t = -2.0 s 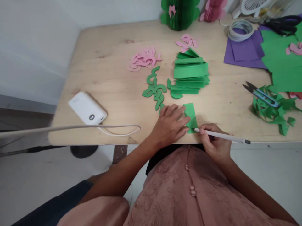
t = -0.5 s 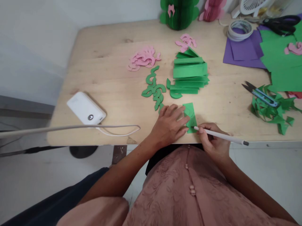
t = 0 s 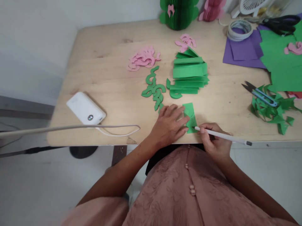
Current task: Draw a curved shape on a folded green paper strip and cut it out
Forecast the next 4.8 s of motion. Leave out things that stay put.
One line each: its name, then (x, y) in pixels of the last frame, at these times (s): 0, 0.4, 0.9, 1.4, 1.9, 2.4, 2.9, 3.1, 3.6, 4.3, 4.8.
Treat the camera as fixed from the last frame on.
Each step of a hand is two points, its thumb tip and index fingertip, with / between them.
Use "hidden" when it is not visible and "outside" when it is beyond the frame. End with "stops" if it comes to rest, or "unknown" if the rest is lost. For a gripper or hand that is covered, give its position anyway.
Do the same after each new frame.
white pen: (222, 136) (221, 136) (221, 136) (221, 136) (221, 136) (226, 136) (213, 141) (209, 140) (207, 140) (208, 140) (226, 130)
right hand: (201, 129)/(200, 130) (200, 129)/(199, 130) (201, 128)/(199, 130) (200, 129)/(199, 130) (201, 128)/(200, 129) (205, 128)/(203, 127) (200, 130)/(196, 119) (199, 131)/(193, 121) (198, 131)/(192, 122) (199, 131)/(193, 122) (204, 125)/(203, 125)

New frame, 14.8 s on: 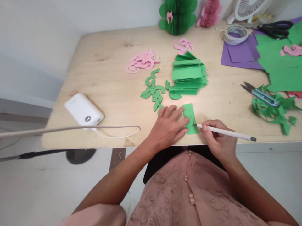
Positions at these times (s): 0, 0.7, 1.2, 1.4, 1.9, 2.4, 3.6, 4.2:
white pen: (225, 132) (229, 133) (220, 139) (214, 140) (212, 141) (208, 141) (205, 142) (206, 142)
right hand: (202, 126)/(202, 128) (205, 125)/(204, 125) (204, 130)/(199, 121) (200, 131)/(195, 121) (200, 131)/(195, 121) (198, 131)/(192, 122) stops

